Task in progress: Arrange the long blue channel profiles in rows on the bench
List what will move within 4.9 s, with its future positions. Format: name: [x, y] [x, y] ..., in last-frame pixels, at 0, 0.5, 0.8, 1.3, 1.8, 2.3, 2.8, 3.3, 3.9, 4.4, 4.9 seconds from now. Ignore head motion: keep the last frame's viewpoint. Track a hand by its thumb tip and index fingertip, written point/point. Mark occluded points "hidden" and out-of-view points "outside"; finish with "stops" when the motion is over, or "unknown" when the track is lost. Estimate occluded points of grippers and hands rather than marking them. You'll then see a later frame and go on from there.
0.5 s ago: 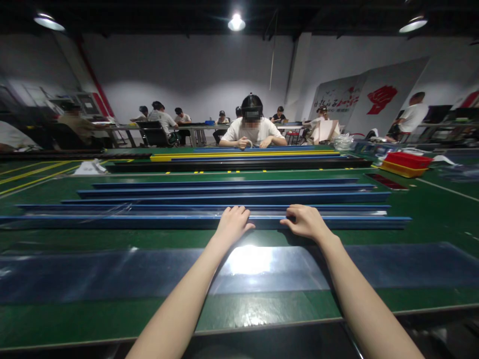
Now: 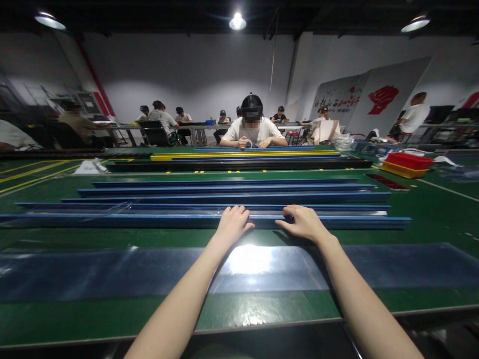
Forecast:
right hand: [278, 221]/[285, 221] [276, 219]/[284, 222] [278, 220]/[284, 222] [272, 223]/[275, 221] [271, 225]/[272, 220] [272, 225]/[269, 218] [272, 225]/[269, 218] [272, 225]/[268, 217] [272, 225]/[268, 218] [272, 224]/[272, 222] [272, 224]/[274, 222]

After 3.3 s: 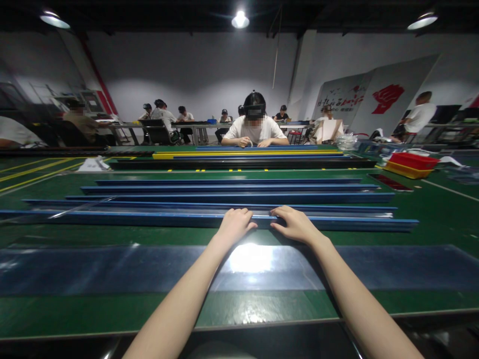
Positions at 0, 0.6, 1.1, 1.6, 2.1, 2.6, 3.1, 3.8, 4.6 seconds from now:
right hand: [273, 224]/[270, 217] [273, 224]/[270, 218] [273, 224]/[273, 221] [274, 223]/[275, 222] [274, 223]/[276, 222] [274, 223]/[277, 222] [273, 223]/[282, 221] [274, 223]/[281, 220] [267, 222]/[271, 223]

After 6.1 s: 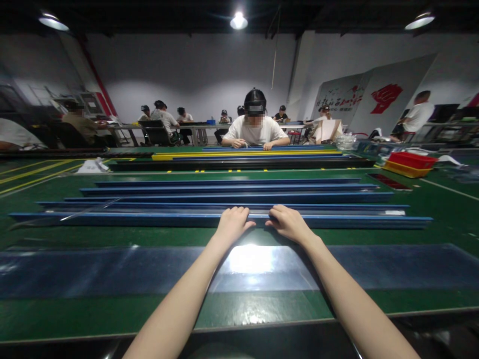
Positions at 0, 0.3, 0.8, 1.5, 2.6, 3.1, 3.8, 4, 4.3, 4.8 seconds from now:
long blue channel profile: [222, 216] [223, 216] [237, 216] [237, 216] [250, 216] stops
right hand: [267, 222]/[271, 222] [269, 222]/[274, 222] [281, 220]/[286, 221] [267, 219]/[274, 220] [277, 219]/[284, 221] [275, 221]/[276, 218] [273, 222]/[272, 218] stops

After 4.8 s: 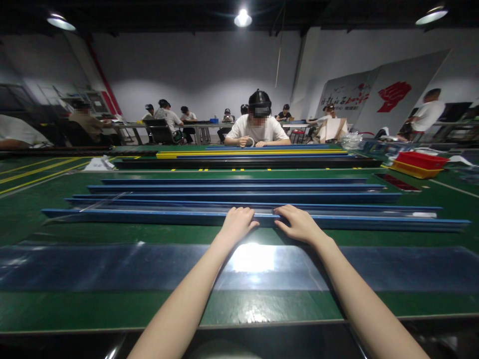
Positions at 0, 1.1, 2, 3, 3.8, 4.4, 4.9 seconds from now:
long blue channel profile: [255, 216] [256, 216] [256, 216] [256, 215] [255, 216] [268, 215] [268, 216]
right hand: [277, 221]/[273, 215] [277, 222]/[273, 216] [277, 221]/[277, 219] [271, 221]/[272, 220] [272, 219]/[280, 221] [287, 218]/[293, 220] [273, 219]/[279, 219]

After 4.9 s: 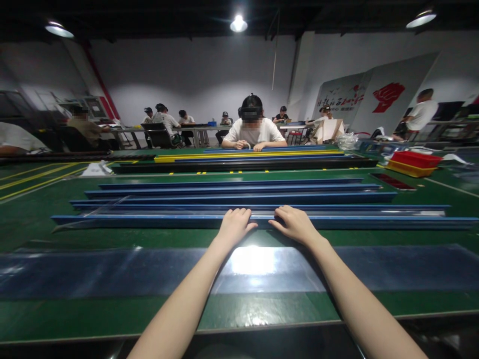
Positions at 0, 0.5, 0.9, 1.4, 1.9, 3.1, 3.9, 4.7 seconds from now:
long blue channel profile: [266, 217] [266, 217] [281, 217] [280, 217] [283, 216] [286, 217] stops
right hand: [271, 221]/[277, 221] [269, 220]/[274, 222] [286, 219]/[290, 221] [273, 221]/[278, 220] [276, 219]/[282, 220] [277, 222]/[277, 220] [277, 222]/[277, 219] [278, 222]/[274, 216]

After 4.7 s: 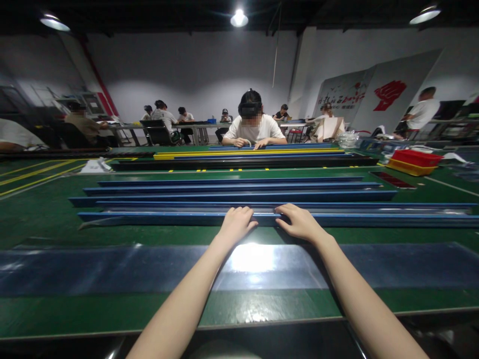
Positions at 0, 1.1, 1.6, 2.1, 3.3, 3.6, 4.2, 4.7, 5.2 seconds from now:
long blue channel profile: [290, 215] [291, 216] [291, 215] [291, 214] [308, 214] [309, 215] [322, 215] stops
right hand: [278, 220]/[274, 214] [276, 218]/[280, 219] [274, 219]/[277, 218] [271, 217]/[274, 220] [272, 219]/[277, 219] [271, 219]/[277, 220] [286, 218]/[291, 219] [281, 218]/[287, 218] [274, 221]/[276, 218]

